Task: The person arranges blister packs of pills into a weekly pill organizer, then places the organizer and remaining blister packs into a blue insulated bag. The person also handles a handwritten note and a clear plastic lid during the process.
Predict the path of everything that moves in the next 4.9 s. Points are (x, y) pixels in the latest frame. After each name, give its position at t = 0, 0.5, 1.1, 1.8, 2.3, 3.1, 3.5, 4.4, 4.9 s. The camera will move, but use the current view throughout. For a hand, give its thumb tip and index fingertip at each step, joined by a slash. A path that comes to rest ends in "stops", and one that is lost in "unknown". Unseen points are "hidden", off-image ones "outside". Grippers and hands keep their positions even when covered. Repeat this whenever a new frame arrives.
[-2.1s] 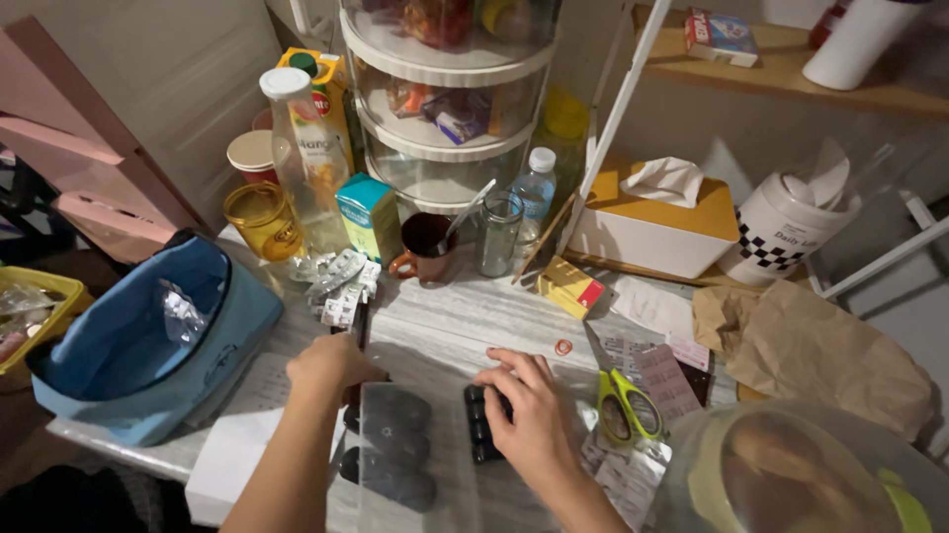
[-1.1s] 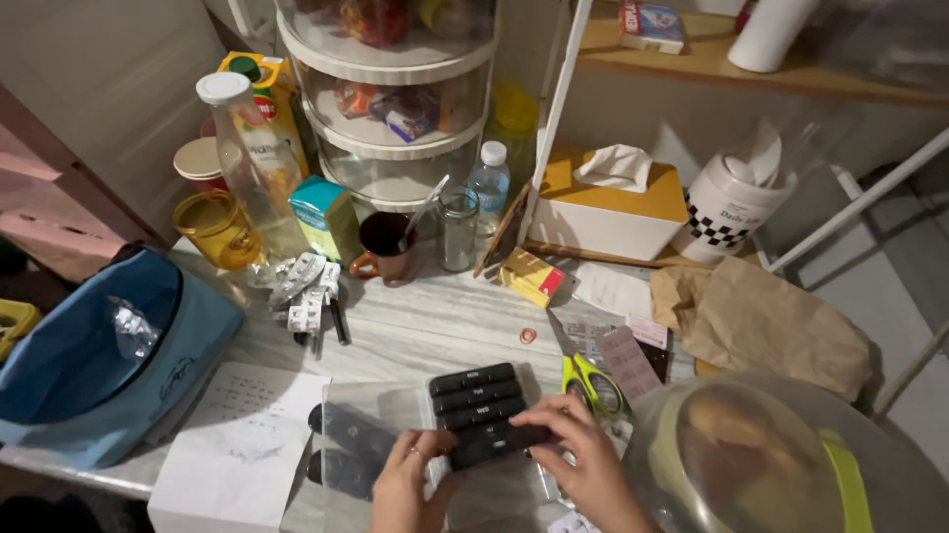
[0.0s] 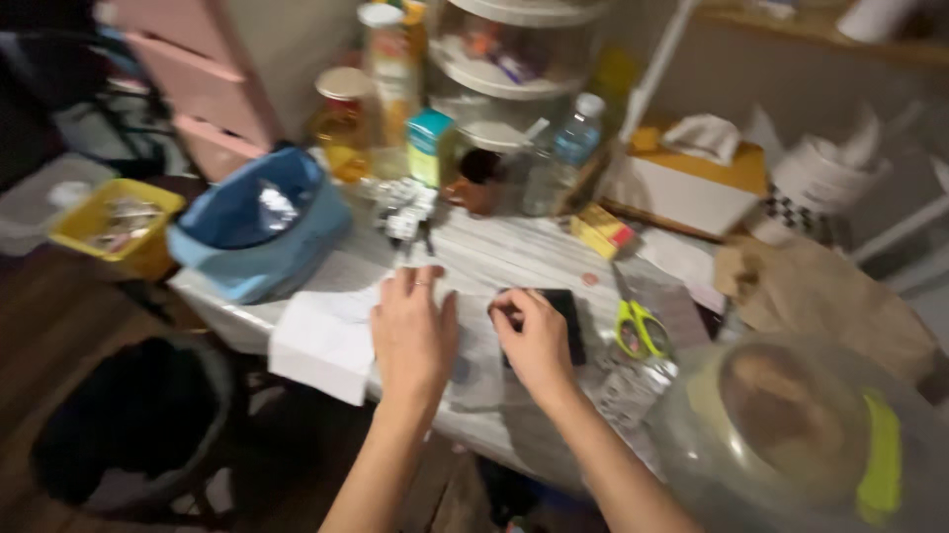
black daily pill box: (428, 309) (412, 297) (409, 215) (568, 358) (568, 367) (548, 360) (530, 341) (545, 296) (545, 296)
black daily pill box: (435, 353) (435, 353) (435, 353) (435, 353) (435, 353) (413, 333) (449, 267) (564, 326) (540, 305)
left hand: (450, 297)/(438, 275) (402, 308)/(416, 273) (391, 230)/(405, 200) (532, 372)/(537, 347) (530, 371)/(536, 351) (402, 353)/(409, 313) (420, 280)/(411, 252) (510, 355)/(513, 338) (444, 312)/(404, 292)
right hand: (496, 312)/(499, 305) (420, 346)/(458, 292) (473, 306)/(484, 297) (595, 376)/(602, 347) (590, 383)/(599, 358) (540, 373)/(550, 344) (534, 357)/(535, 328) (580, 361)/(588, 338) (593, 340)/(599, 318)

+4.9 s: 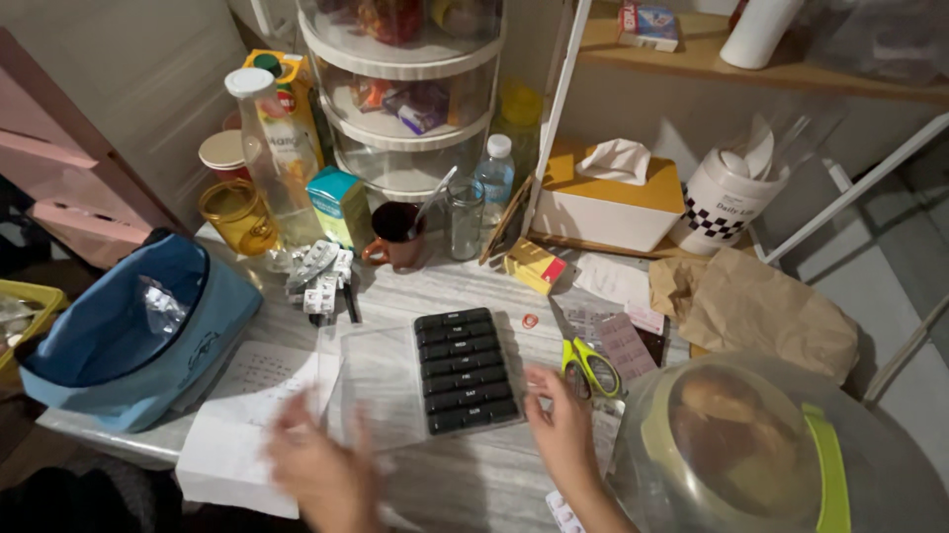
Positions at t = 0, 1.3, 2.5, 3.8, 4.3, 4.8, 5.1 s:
clear weekly pill organizer case: (466, 370) (439, 391) (429, 362) stops
handwritten paper note: (255, 422) (255, 422) (335, 420) (416, 346) (446, 342) (457, 364) (457, 361)
left hand: (359, 407)/(310, 393) (484, 447)/(470, 375) (322, 427)/(274, 405) (384, 319)/(366, 296) (423, 333)/(424, 330) (444, 366)/(439, 356) (441, 371)/(421, 346)
right hand: (529, 397)/(531, 372) (484, 388)/(499, 373) (355, 460)/(366, 387) (461, 379)/(465, 326) (475, 342)/(502, 300) (469, 369)/(466, 361) (464, 367)/(477, 363)

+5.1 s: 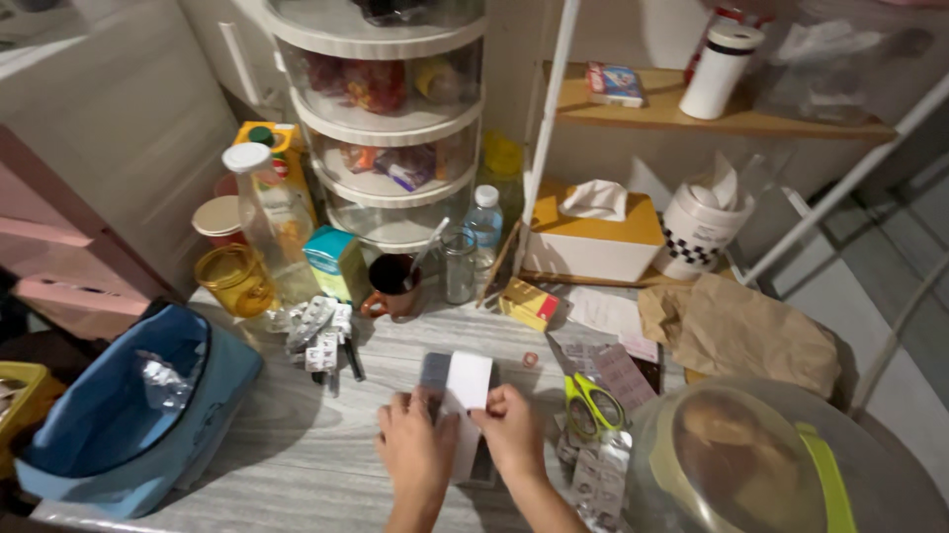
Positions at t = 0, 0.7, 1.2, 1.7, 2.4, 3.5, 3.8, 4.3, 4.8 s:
handwritten paper note: (466, 407) (447, 427) (442, 418) (442, 418) (442, 418) (442, 418) (443, 391) (446, 401) (450, 403)
blue insulated bag: (138, 412) (138, 412) (124, 412) (95, 429) (264, 454) (300, 404) stops
green-handled scissors: (587, 397) (587, 397) (587, 397) (587, 397) (587, 397) (570, 377) (555, 345) (514, 330) (514, 330)
bunch of pill blister packs: (581, 357) (581, 357) (581, 357) (581, 357) (581, 357) (581, 357) (581, 357) (581, 390) (573, 387)
left hand: (451, 419)/(429, 396) (322, 360)/(285, 340) (82, 392)/(25, 364) (23, 399)/(27, 394) (241, 402)/(247, 393) (523, 442)/(524, 411) (492, 418)/(486, 368) (499, 420)/(495, 376) (559, 408)/(537, 402)
right hand: (472, 412)/(484, 407) (454, 386)/(487, 356) (201, 385)/(247, 369) (196, 422)/(213, 404) (339, 486)/(355, 461) (562, 394)/(583, 364) (550, 365)/(560, 337) (580, 345)/(595, 325) (579, 404)/(596, 393)

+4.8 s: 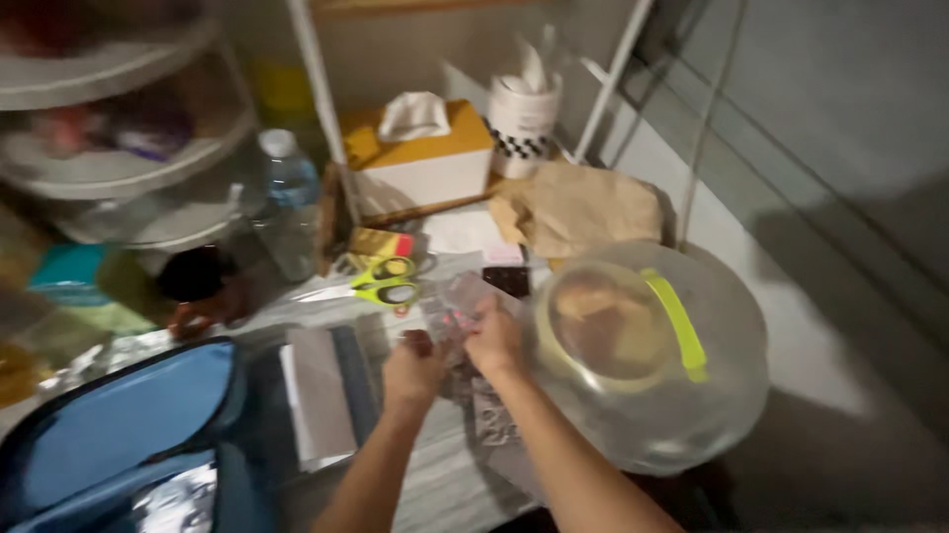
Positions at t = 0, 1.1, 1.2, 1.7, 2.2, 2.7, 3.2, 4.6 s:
bunch of pill blister packs: (452, 315) (432, 295) (418, 299) (428, 343) (420, 305) (426, 333) (408, 312) (429, 287)
silver foil blister pack: (497, 415) (497, 415) (497, 415) (482, 393) (488, 291) hidden hidden hidden
pink-backed blister pack: (497, 301) (497, 301) (497, 301) (497, 301) (497, 301) (497, 301) (497, 301) (480, 273)
left hand: (447, 340)/(425, 344) (428, 305)/(426, 293) (411, 313)/(411, 300) (420, 337)/(428, 342) (421, 307)/(415, 297) (423, 342)/(422, 347) (408, 320)/(408, 315) (426, 286)/(425, 286)
right hand: (468, 328)/(479, 311) (459, 290)/(459, 287) (464, 311)/(475, 295) (484, 367)/(499, 344) (481, 279)/(481, 286) (487, 354)/(494, 324) (493, 361)/(495, 336) (474, 277)/(473, 275)

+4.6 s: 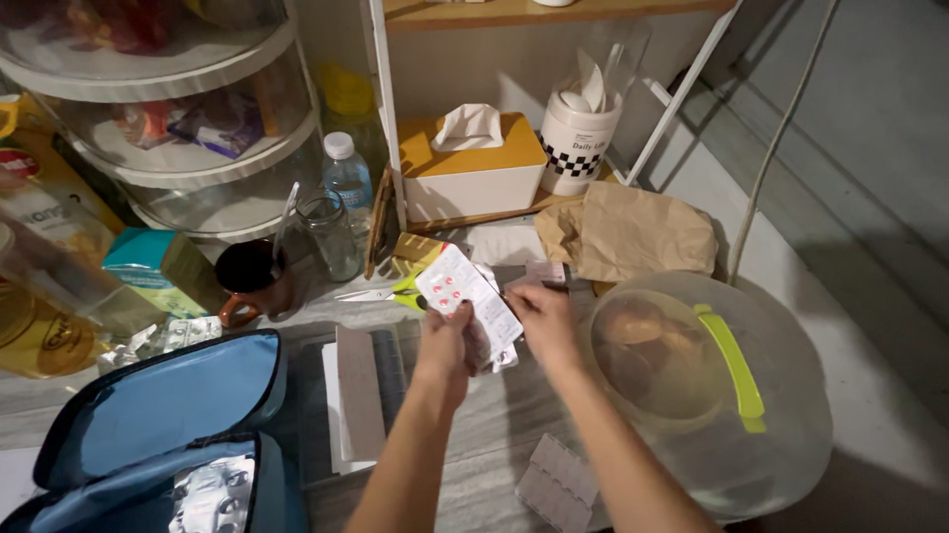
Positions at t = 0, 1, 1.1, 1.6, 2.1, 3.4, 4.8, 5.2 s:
bunch of pill blister packs: (467, 303) (426, 314) (430, 315) (441, 320) (434, 320) (476, 310) (461, 422) (421, 471)
dark blister pack: (560, 300) (560, 300) (560, 300) (492, 330) (486, 288) hidden hidden hidden
white pill blister pack: (559, 483) (559, 483) (559, 483) (559, 483) (559, 483) (559, 483) (546, 461) (513, 470)
small pink blister pack: (546, 272) (546, 272) (546, 272) (546, 272) (546, 272) (514, 279) hidden (481, 358)
left hand: (465, 303)/(463, 302) (418, 303)/(421, 300) (420, 307)/(420, 299) (425, 307)/(430, 310) (418, 305)/(431, 302) (463, 291)/(469, 287) (448, 407)/(446, 398) (406, 447)/(417, 450)
right hand: (514, 297)/(513, 295) (506, 293)/(505, 280) (503, 319)/(511, 292) (500, 328)/(522, 307) (493, 300)/(490, 292) (512, 287)/(498, 285) outside/(527, 455) outside/(516, 481)

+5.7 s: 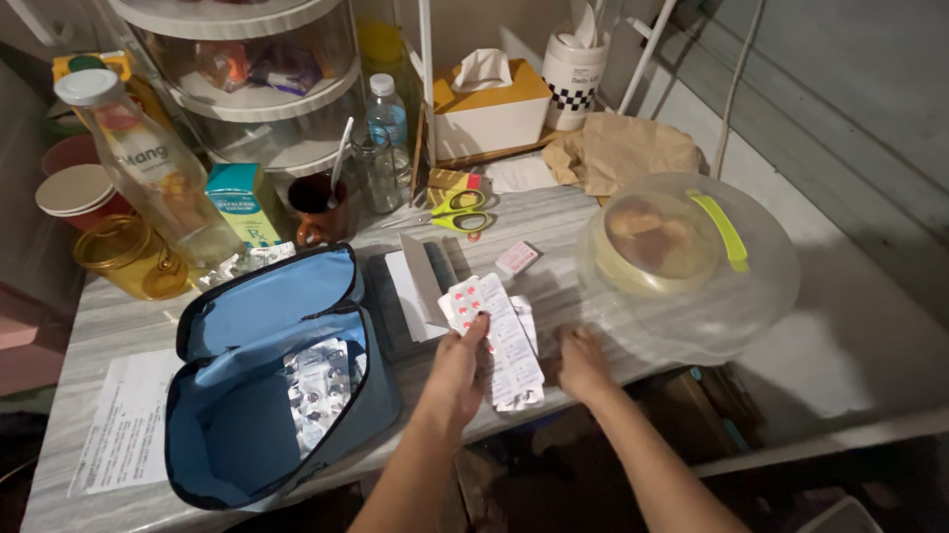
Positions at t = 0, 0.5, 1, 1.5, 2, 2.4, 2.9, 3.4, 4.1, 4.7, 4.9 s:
handwritten paper note: (420, 287) (420, 287) (420, 287) (420, 287) (420, 287) (420, 287) (420, 287) (420, 287) (437, 287) (277, 382) hidden
blue insulated bag: (279, 381) (279, 381) (300, 377) (286, 376) (282, 363) (282, 363) (282, 363) (282, 363) (293, 363) (279, 376) (280, 363)
bunch of pill blister packs: (495, 339) (390, 295) (316, 413) (331, 368) (343, 353) (338, 369) (330, 392) stops
small pink blister pack: (516, 259) (516, 259) (516, 259) (516, 259) (516, 259) (518, 251) (519, 259) (469, 239) hidden hidden hidden
left hand: (482, 318)/(491, 319) (377, 280)/(379, 273) (313, 367)/(320, 393) (320, 356)/(279, 371) (392, 372)/(305, 365) (330, 323)/(279, 321) (521, 267)/(494, 244) (493, 253)/(450, 237) (281, 373)/(233, 374) (216, 339)/(228, 334) (295, 379)/(294, 349)
right hand: (550, 358)/(558, 327) (436, 285)/(417, 273) (370, 371)/(353, 335) (356, 375)/(349, 344) (376, 319)/(391, 309) (512, 266)/(524, 232) (537, 274)/(543, 235) (523, 245)/(514, 241) (445, 295)/(465, 275) (294, 336)/(283, 333) (297, 347)/(290, 342)

